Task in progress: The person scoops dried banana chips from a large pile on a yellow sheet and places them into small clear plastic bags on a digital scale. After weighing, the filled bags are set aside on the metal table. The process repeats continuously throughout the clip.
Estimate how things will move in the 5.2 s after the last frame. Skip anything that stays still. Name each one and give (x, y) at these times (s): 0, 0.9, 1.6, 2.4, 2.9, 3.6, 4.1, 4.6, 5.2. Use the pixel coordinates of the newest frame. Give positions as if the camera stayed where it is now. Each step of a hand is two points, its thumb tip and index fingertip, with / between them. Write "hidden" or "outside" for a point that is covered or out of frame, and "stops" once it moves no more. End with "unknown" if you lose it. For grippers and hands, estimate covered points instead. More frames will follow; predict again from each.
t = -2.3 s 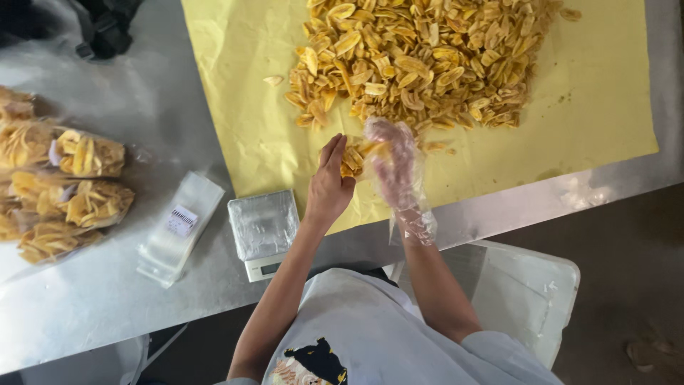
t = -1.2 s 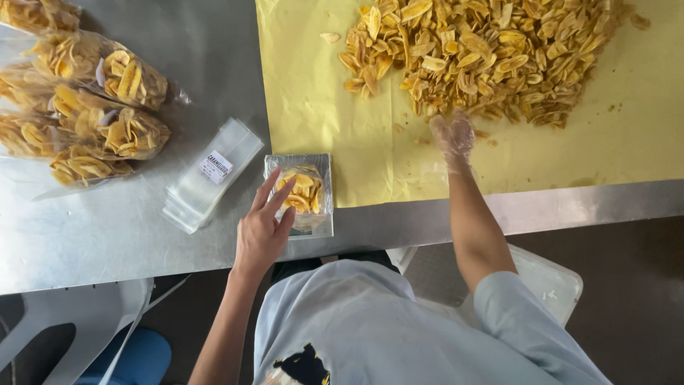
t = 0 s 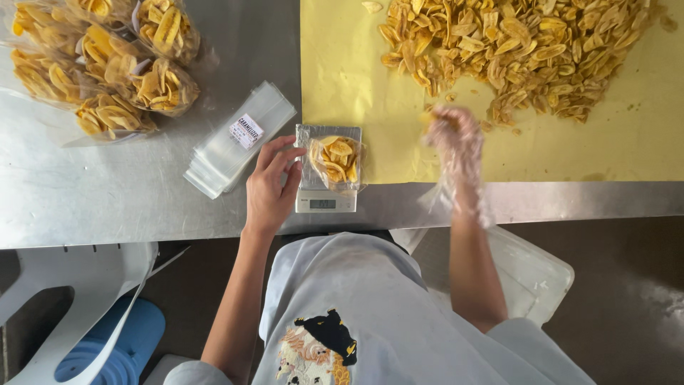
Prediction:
clear plastic bag for banana chips: (336, 159) (336, 159) (336, 159) (341, 149) (310, 148) outside stops
clear plastic bag for banana chips: (240, 139) (240, 139) (240, 139) (240, 139) (240, 139) (240, 139) (240, 139) (242, 127) (240, 125)
left hand: (299, 164)/(302, 150) (304, 168)/(307, 155) (310, 164)/(314, 150) (350, 166)/(347, 150) (282, 151)/(293, 116) outside (283, 133)/(268, 111) (268, 124)/(264, 123) (266, 111)/(255, 91)
right hand: (428, 118)/(434, 109) (341, 153)/(340, 144) (503, 78)/(508, 68) (448, 108)/(451, 95) (397, 130)/(395, 118) (402, 149)/(404, 134) (382, 154)/(385, 136) (380, 165)/(383, 147) (381, 170)/(383, 153)

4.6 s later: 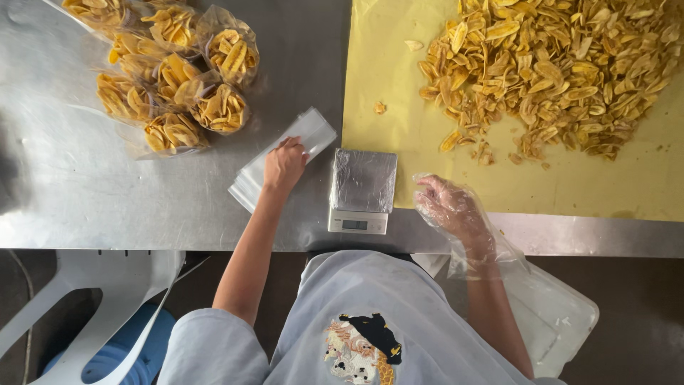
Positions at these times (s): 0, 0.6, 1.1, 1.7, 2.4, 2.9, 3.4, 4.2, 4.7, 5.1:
clear plastic bag for banana chips: (283, 158) (282, 158) (289, 150) (311, 161) (419, 171) (468, 152) (399, 152) (490, 112) (523, 98) (532, 100)
handful of banana chips: hidden hidden hidden hidden hidden hidden hidden (508, 109) (586, 114) (532, 97)
left hand: (303, 154)/(300, 153) (303, 143)/(295, 124) (307, 145)/(316, 137) (350, 158)/(353, 151) (414, 187)/(409, 188) (433, 192)/(449, 176) (389, 163)/(398, 164) (454, 127)/(470, 88) (491, 119)/(503, 76) (500, 124)/(516, 78)
right hand: (417, 198)/(419, 181) (417, 203)/(419, 187) (412, 203)/(414, 188) (362, 161)/(357, 148) (395, 173)/(394, 167) (461, 140)/(463, 122) (450, 183)/(423, 179) (542, 127)/(525, 93) (615, 134)/(588, 108) (562, 115)/(556, 98)

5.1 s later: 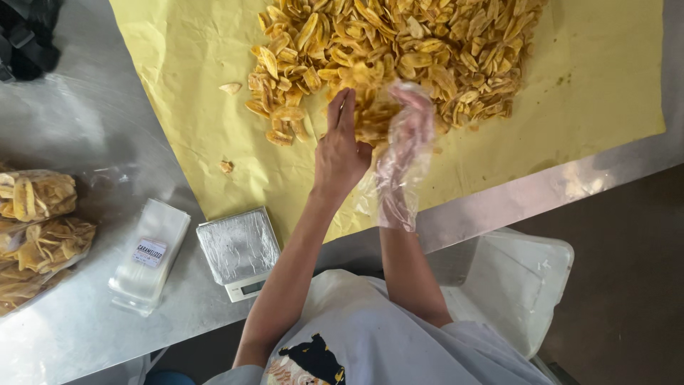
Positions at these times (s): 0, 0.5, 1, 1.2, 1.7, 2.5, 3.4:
clear plastic bag for banana chips: (366, 120) (346, 132) (336, 144) (337, 144) (355, 134) (264, 240) (234, 245)
handful of banana chips: hidden hidden (381, 76) (386, 87) (375, 133) hidden hidden
left hand: (356, 145)/(347, 92) (328, 156)/(327, 114) (322, 168)/(316, 125) (327, 168)/(319, 126) (344, 159)/(328, 115) (245, 273)/(240, 233) (215, 270)/(203, 247)
right hand: (408, 121)/(404, 94) (451, 176)/(428, 162) (413, 69)/(392, 53) (429, 85)/(403, 66) (422, 132)/(410, 111) (413, 143)/(417, 134) (338, 147)/(341, 101)

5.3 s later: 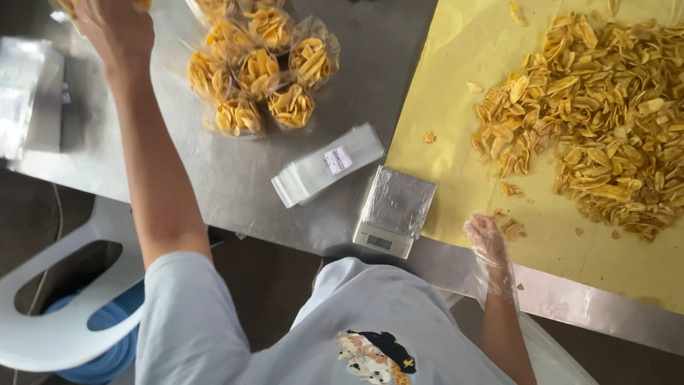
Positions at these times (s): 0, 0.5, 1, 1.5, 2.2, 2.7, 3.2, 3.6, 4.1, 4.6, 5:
clear plastic bag for banana chips: (328, 165) (328, 165) (328, 165) (339, 157) (344, 164) (342, 164) (345, 160) (365, 153) (426, 166) (513, 185) (581, 199)
right hand: (466, 221)/(472, 209) (478, 234)/(475, 215) (455, 233)/(460, 222) (463, 240)/(455, 230) (448, 247)/(452, 235) (464, 240)/(452, 230) (448, 243)/(446, 231) (453, 189)/(431, 180) (431, 192)/(429, 192) (491, 173)/(484, 170) (530, 171)/(527, 163)

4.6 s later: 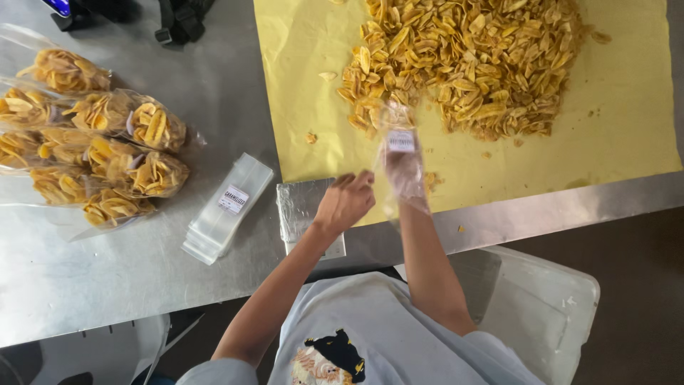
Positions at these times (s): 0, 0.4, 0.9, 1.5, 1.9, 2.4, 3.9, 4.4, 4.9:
clear plastic bag for banana chips: (400, 148) (420, 158) (379, 133) (416, 107) (438, 105) (437, 107) (424, 131) (358, 178) (317, 205)
handful of banana chips: hidden hidden hidden (456, 99) (494, 88) hidden hidden hidden hidden
left hand: (371, 195)/(366, 198) (408, 199)/(424, 189) (378, 152)/(381, 147) (404, 131)/(402, 97) (429, 124)/(429, 88) (424, 123)/(428, 89) (412, 148)/(419, 108) (351, 200)/(366, 164) (308, 222)/(303, 188)
right hand: (392, 137)/(386, 137) (411, 127)/(409, 118) (542, 169)/(520, 161) (494, 96)/(471, 79) (532, 88)/(511, 67) (572, 141)/(559, 137) (513, 133)/(501, 112) (503, 147)/(506, 146) (385, 137)/(403, 97)

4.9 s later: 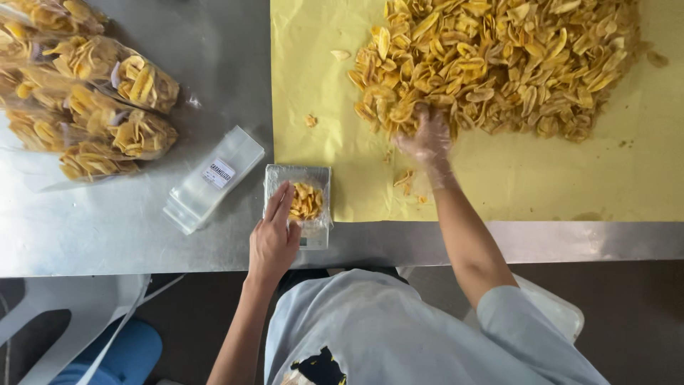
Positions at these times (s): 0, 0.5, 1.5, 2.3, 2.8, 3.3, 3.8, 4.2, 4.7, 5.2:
clear plastic bag for banana chips: (303, 202) (302, 188) (305, 212) (300, 208) stops
left hand: (290, 219)/(290, 183) (300, 217)/(296, 191) (289, 216)/(291, 194) (271, 234)/(273, 225) (288, 245)/(295, 235) (280, 231)/(275, 210) (286, 227)/(286, 211) stops
right hand: (393, 136)/(420, 96) (426, 130)/(433, 123) (434, 173)/(437, 162) (420, 185)/(421, 177) (401, 170)/(404, 156) (324, 199)/(308, 193) (324, 214)/(312, 201) (319, 221)/(310, 204) (480, 140)/(474, 142) (429, 187)/(436, 182)

